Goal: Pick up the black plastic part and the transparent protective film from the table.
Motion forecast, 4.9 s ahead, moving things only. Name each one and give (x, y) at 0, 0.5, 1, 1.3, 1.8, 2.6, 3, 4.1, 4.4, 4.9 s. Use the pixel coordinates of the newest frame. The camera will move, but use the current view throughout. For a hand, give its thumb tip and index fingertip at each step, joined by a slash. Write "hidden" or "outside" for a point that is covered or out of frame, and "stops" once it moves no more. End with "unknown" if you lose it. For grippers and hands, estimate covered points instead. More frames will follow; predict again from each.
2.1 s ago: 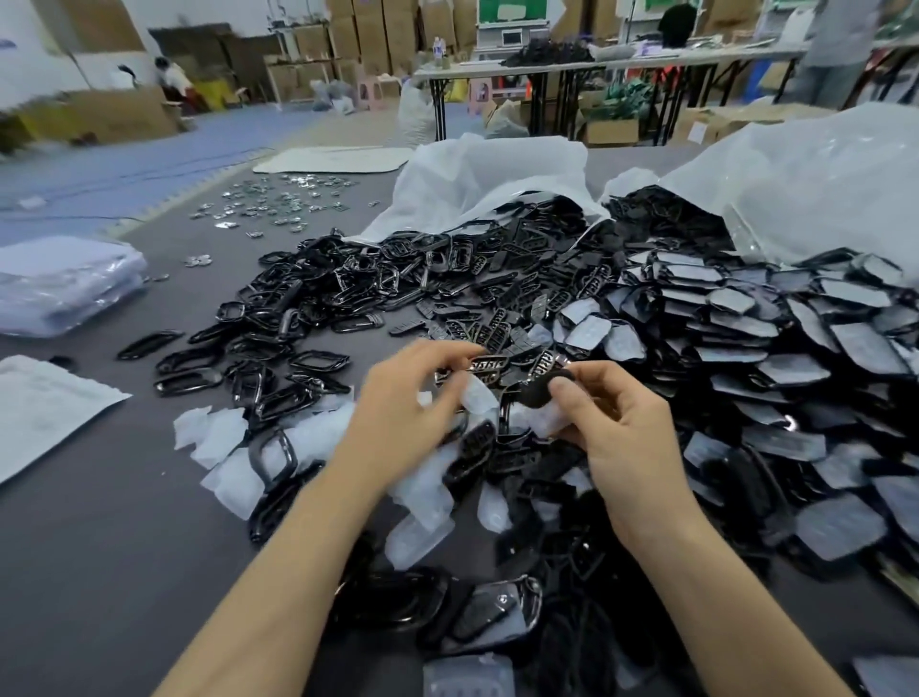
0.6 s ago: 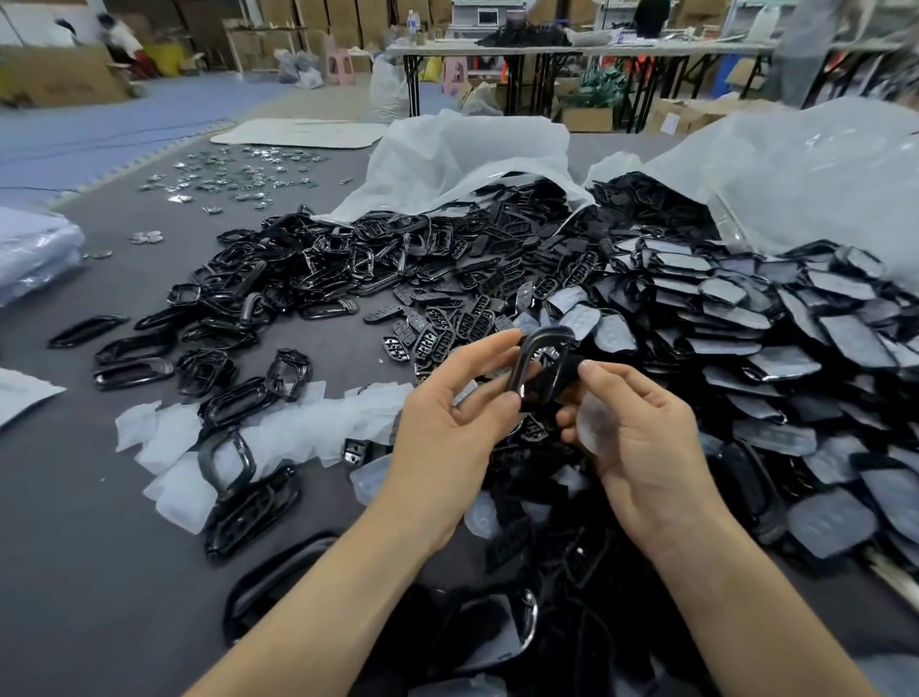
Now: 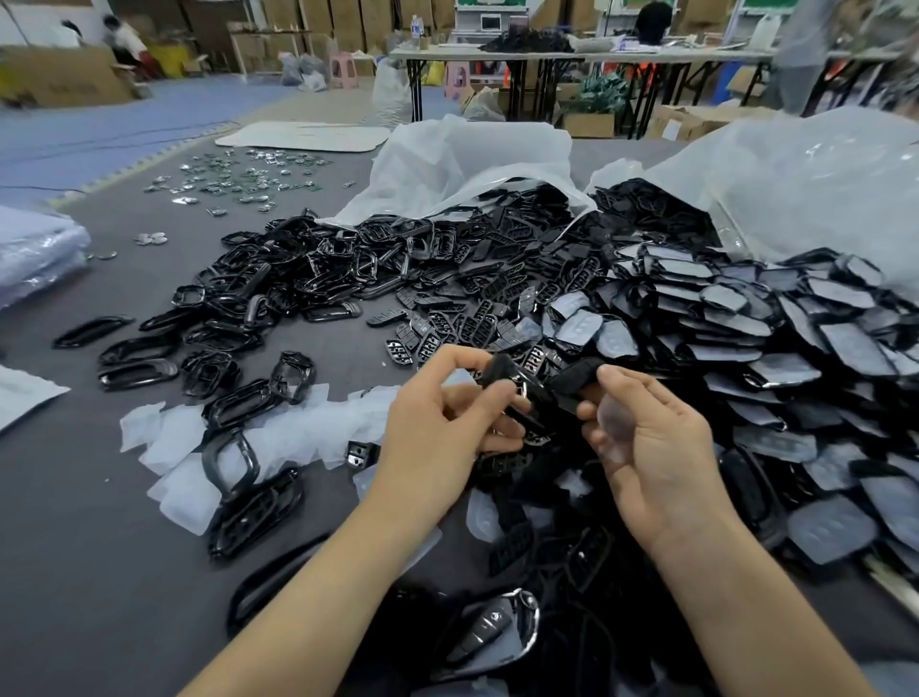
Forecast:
glossy black key fob frame: (514, 388) (511, 347) (513, 350) (518, 352) (521, 355) (542, 370) (547, 381) (536, 409) (536, 402) (520, 393)
black button insert: (573, 378) (588, 369) (588, 357) (588, 358) (594, 366) (550, 370) (548, 379) (544, 403) (539, 399) (521, 392)
translucent protective film: (615, 418) (623, 418) (623, 419) (617, 423) (615, 424) (604, 434) (598, 438) (602, 418) (603, 412) (610, 418)
left hand: (509, 385)/(507, 378) (486, 364)/(482, 379) (489, 366)/(477, 380) (494, 368)/(483, 383) (498, 369)/(482, 384) (519, 385)/(497, 401) (519, 395)/(503, 414) (555, 427)/(548, 410) (532, 410)/(536, 358) (508, 401)/(531, 397)
right hand: (589, 368)/(600, 374) (597, 368)/(616, 378) (604, 363)/(613, 368) (605, 362)/(611, 375) (584, 379)/(589, 349) (567, 385)/(565, 369) (563, 391)/(557, 383) (552, 403)/(548, 376) (550, 399)/(542, 372) (599, 394)/(611, 355)

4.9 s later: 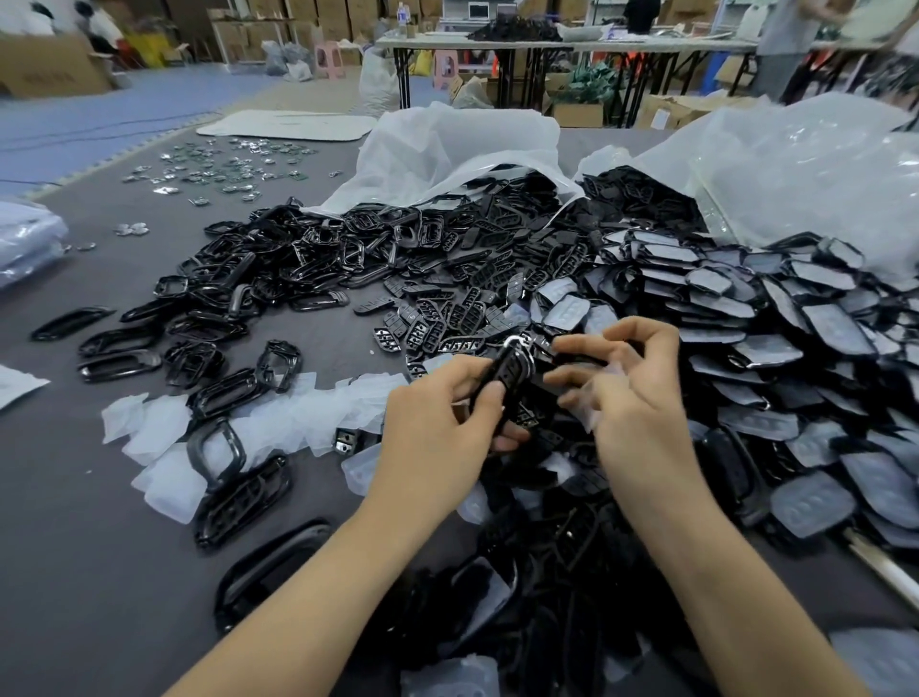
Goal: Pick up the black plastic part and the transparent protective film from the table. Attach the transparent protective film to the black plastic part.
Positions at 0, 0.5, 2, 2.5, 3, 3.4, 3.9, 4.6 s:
glossy black key fob frame: (507, 377) (501, 375) (502, 372) (517, 369) (520, 381) (529, 380) (532, 400) (539, 401)
translucent protective film: (596, 400) (587, 400) (571, 355) (526, 412) (527, 387) (529, 389) (532, 407) (540, 404)
left hand: (496, 385)/(518, 380) (490, 379)/(488, 322) (497, 375)/(512, 355) (516, 379)/(527, 346) (543, 373)/(546, 350) (533, 387)/(548, 353) (535, 400)/(557, 374) (523, 398)/(545, 363)
right hand: (585, 376)/(597, 337) (592, 361)/(595, 309) (588, 340)/(597, 330) (552, 396)/(537, 381) (539, 364)/(551, 362) (537, 366)/(567, 358) (541, 388)/(549, 383) (549, 384)/(559, 375)

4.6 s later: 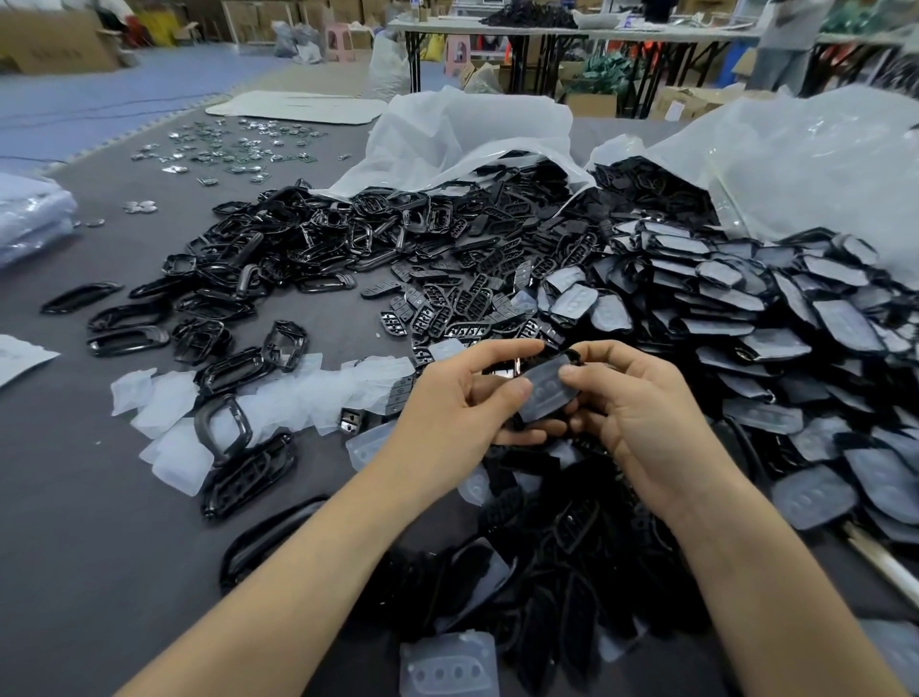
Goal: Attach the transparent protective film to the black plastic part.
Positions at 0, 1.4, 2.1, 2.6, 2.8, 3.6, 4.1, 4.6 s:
glossy black key fob frame: (543, 387) (535, 383) (531, 386) (533, 373) (532, 374) (525, 366) (532, 376) (535, 379)
translucent protective film: (544, 389) (537, 382) (533, 388) (534, 373) (533, 374) (527, 366) (533, 376) (537, 379)
left hand: (528, 383)/(551, 348) (508, 368)/(533, 381) (520, 367)/(526, 394) (532, 387)/(543, 361) (528, 387)/(543, 361) (518, 379)/(553, 333) (529, 387)/(554, 341) (511, 368)/(530, 387)
right hand: (554, 370)/(564, 361) (554, 354)/(552, 355) (546, 352)/(544, 355) (556, 351)/(557, 349) (555, 353)/(556, 351) (547, 367)/(533, 356) (554, 351)/(546, 368) (556, 354)/(552, 368)

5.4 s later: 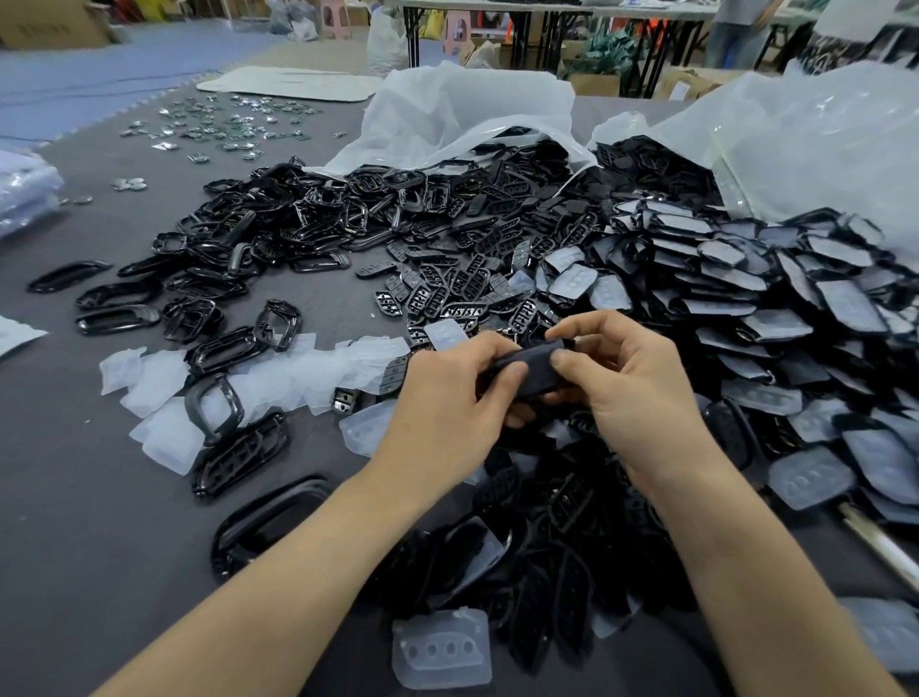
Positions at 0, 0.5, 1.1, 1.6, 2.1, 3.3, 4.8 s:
glossy black key fob frame: (527, 369) (533, 370) (532, 340) (536, 333) (540, 329) (551, 358) (529, 367)
translucent protective film: (531, 371) (534, 371) hidden hidden hidden (551, 360) (531, 367)
left hand: (516, 365)/(529, 365) (520, 366)/(538, 337) (518, 347)/(539, 336) (497, 323)/(525, 334) (503, 324)/(532, 311) (562, 405)/(569, 324) (526, 364)/(544, 364)
right hand: (547, 354)/(543, 340) (555, 358)/(549, 343) (574, 327)/(561, 331) (572, 323)/(556, 333) (583, 311)/(571, 333) (569, 346)/(575, 326) (546, 328)/(545, 351)

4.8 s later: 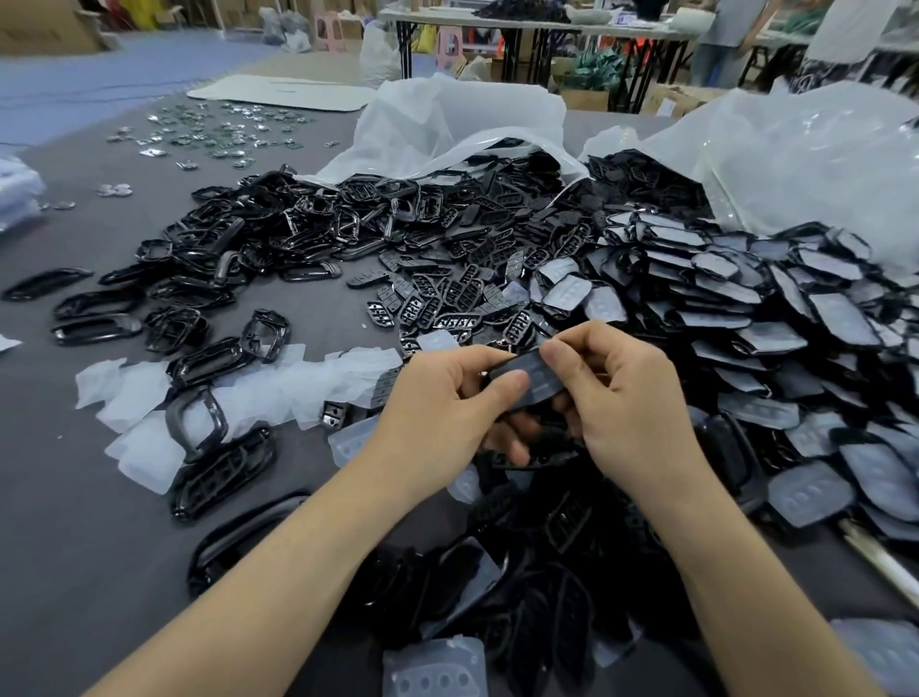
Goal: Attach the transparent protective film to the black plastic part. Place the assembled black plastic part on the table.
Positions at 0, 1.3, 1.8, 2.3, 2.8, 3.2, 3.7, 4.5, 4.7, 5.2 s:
glossy black key fob frame: (524, 379) (534, 341) (534, 344) (528, 339) (540, 337) (566, 361) (598, 429) hidden hidden hidden
translucent protective film: (526, 379) hidden hidden hidden hidden hidden (598, 427) hidden hidden hidden
glossy black key fob frame: (264, 336) (264, 336) (264, 336) (264, 336) (264, 336) (264, 336) (264, 336) (264, 336) (288, 320) (350, 277)
translucent protective film: hidden hidden hidden hidden hidden hidden hidden (518, 356) (549, 332) (580, 369)
left hand: (521, 376)/(539, 377) (504, 340)/(527, 330) (503, 338)/(540, 335) (507, 345)/(529, 331) (504, 338)/(546, 332) (540, 385)/(573, 352) (403, 333)/(378, 290) (502, 340)/(500, 350) (314, 295)/(290, 273) (329, 268)/(349, 279)
right hand: (541, 340)/(540, 363) (577, 329)/(560, 341) (572, 324)/(553, 338) (556, 337)/(556, 347) (583, 329)/(616, 360) (596, 323)/(590, 355) (623, 416)/(628, 390) (498, 350)/(498, 334) (548, 329)/(544, 317) (600, 345)/(574, 348)

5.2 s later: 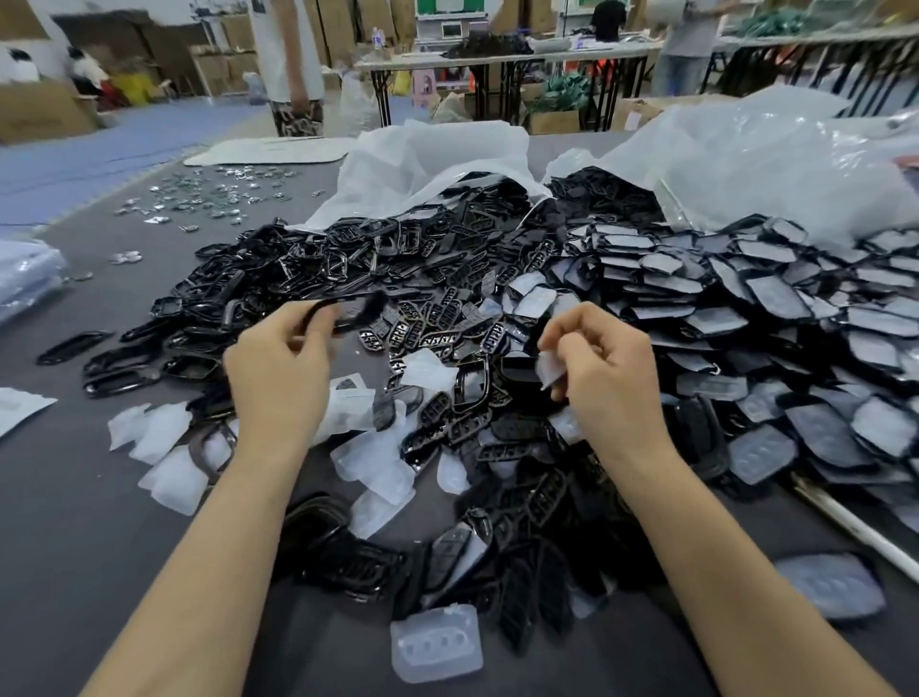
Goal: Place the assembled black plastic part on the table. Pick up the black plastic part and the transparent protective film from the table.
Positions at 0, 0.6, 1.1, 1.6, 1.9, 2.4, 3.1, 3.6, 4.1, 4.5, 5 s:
glossy black key fob frame: (342, 310) (515, 327) (506, 334) (492, 349) (484, 377) (485, 347) (484, 357) (498, 370) (503, 381) (499, 383) (466, 381)
translucent protective film: (550, 368) (561, 390) (557, 395) (540, 414) (540, 416) (539, 415) (554, 396) (557, 393) (557, 393) (561, 385) (584, 372)
black button insert: (383, 410) (383, 410) (397, 406) (411, 403) (429, 382) (453, 370) (492, 351) (507, 357) (511, 346) (508, 338) (545, 325)
left hand: (324, 305)/(342, 313) (402, 348)/(364, 374) (402, 389)/(404, 374) (410, 394)/(418, 363) (433, 380)/(450, 338) (511, 374)/(502, 278) (507, 384)/(506, 325) (521, 382)/(523, 333) (498, 367)/(504, 356) (493, 353)/(499, 356) (472, 373)/(487, 354)
right hand: (566, 345)/(542, 350) (537, 327)/(528, 358) (536, 345)/(525, 337) (512, 359)/(499, 363) (495, 349)/(499, 376) (495, 343)/(489, 381) (528, 323)/(520, 344) (523, 330)/(514, 336) (523, 335)/(511, 338) (524, 329)/(528, 339) (562, 315)/(564, 318)

